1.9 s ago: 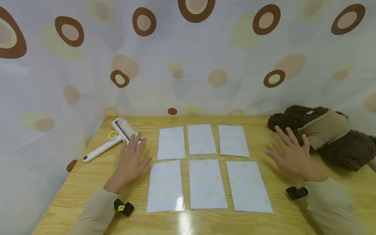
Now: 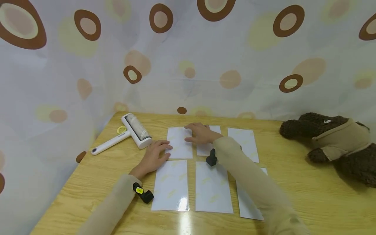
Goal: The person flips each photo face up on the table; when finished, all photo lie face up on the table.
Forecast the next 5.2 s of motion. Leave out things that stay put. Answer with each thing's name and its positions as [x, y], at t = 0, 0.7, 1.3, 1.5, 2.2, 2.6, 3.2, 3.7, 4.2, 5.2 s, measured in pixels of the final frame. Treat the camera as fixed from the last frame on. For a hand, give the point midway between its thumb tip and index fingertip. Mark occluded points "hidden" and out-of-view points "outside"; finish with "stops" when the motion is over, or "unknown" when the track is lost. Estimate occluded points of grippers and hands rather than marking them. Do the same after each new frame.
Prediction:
photo of pink flowers: [180, 143] [180, 142] [179, 135] [179, 136] [174, 136] [177, 139] stops
photo of a truck in a red desert: [206, 146] [206, 146] [206, 146] [206, 146] [206, 146] [206, 146] [206, 146] [206, 146] [206, 146] [213, 141]
left hand: [177, 149] [176, 150] [172, 141] [173, 139] [178, 135] [183, 143] [184, 152] [180, 150] [180, 150] [201, 142]
right hand: [189, 133] [186, 134] [189, 124] [188, 122] [181, 128] [185, 129] [189, 137] [188, 139] [188, 140] [212, 130]

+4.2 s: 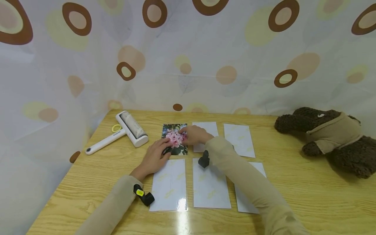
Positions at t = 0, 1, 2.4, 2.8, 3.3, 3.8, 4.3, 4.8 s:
left hand: [177, 147] [197, 139] [203, 125] [212, 128] [215, 134] [214, 139] [212, 143] [209, 143]
right hand: [185, 137] [208, 127] [206, 115] [207, 121] [218, 121] [215, 126] [214, 129] [212, 131]

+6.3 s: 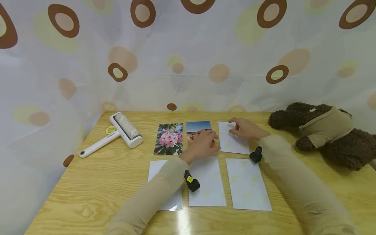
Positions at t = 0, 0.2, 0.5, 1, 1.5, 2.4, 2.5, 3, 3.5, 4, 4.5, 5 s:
photo of reeds at sunset: [233, 138] [233, 138] [236, 137] [236, 137] [238, 130] [237, 132] [237, 132] [235, 124] [239, 130] [240, 131] [240, 133] [238, 135]
left hand: [222, 141] [228, 141] [232, 143] [232, 144] [229, 132] [237, 125] [237, 125] [241, 121] [243, 127] [243, 137] [241, 141] [239, 143]
right hand: [232, 126] [235, 127] [237, 130] [237, 129] [242, 123] [235, 118] [235, 118] [240, 115] [242, 118] [245, 122] [246, 130] [245, 134]

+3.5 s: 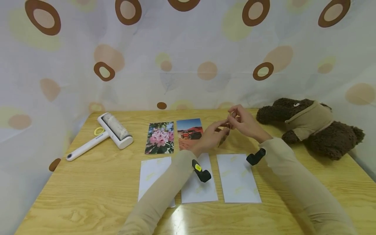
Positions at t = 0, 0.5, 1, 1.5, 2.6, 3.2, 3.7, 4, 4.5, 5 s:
photo of reeds at sunset: [227, 126] [228, 127] [229, 130] [227, 132] stops
photo of autumn maple leaves: [150, 175] [150, 175] [150, 175] [150, 175] [150, 175] [150, 175] [150, 175] [150, 175] [150, 175] [154, 182]
left hand: [232, 124] [232, 133] [231, 137] [229, 139] [228, 138] [208, 142] [166, 159] [153, 172] [153, 186] [147, 178]
right hand: [231, 115] [235, 119] [235, 127] [235, 130] [236, 131] [216, 138] [188, 153] [172, 162] [168, 167] [169, 164]

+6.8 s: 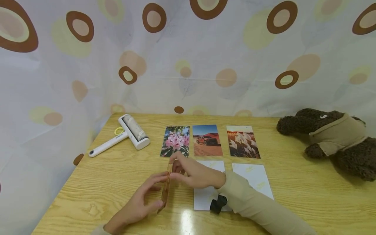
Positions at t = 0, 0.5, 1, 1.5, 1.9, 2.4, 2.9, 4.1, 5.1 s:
photo of a potted plant: [206, 193] [206, 193] [206, 193] [206, 193] [206, 193] [206, 193] [206, 193] [215, 182] [215, 183]
left hand: [171, 185] [173, 187] [173, 187] [171, 187] [172, 185] [181, 183] [199, 181] [213, 170] [218, 176]
right hand: [174, 169] [177, 173] [182, 175] [182, 175] [186, 175] [199, 168] [213, 168] [216, 158] [219, 153]

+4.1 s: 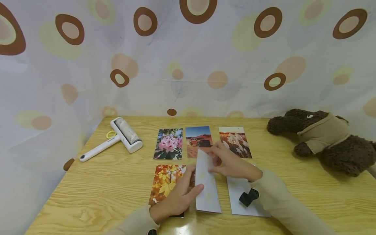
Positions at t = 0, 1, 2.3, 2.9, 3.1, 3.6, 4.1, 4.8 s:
photo with a white back: [241, 193] [241, 193] [241, 193] [241, 193] [241, 193] [241, 193] [241, 193] [255, 193]
left hand: [206, 171] [211, 177] [209, 186] [208, 186] [208, 186] [211, 179] [243, 190] [243, 194]
right hand: [209, 159] [212, 154] [214, 169] [212, 170] [212, 172] [221, 167] [246, 170] [251, 171]

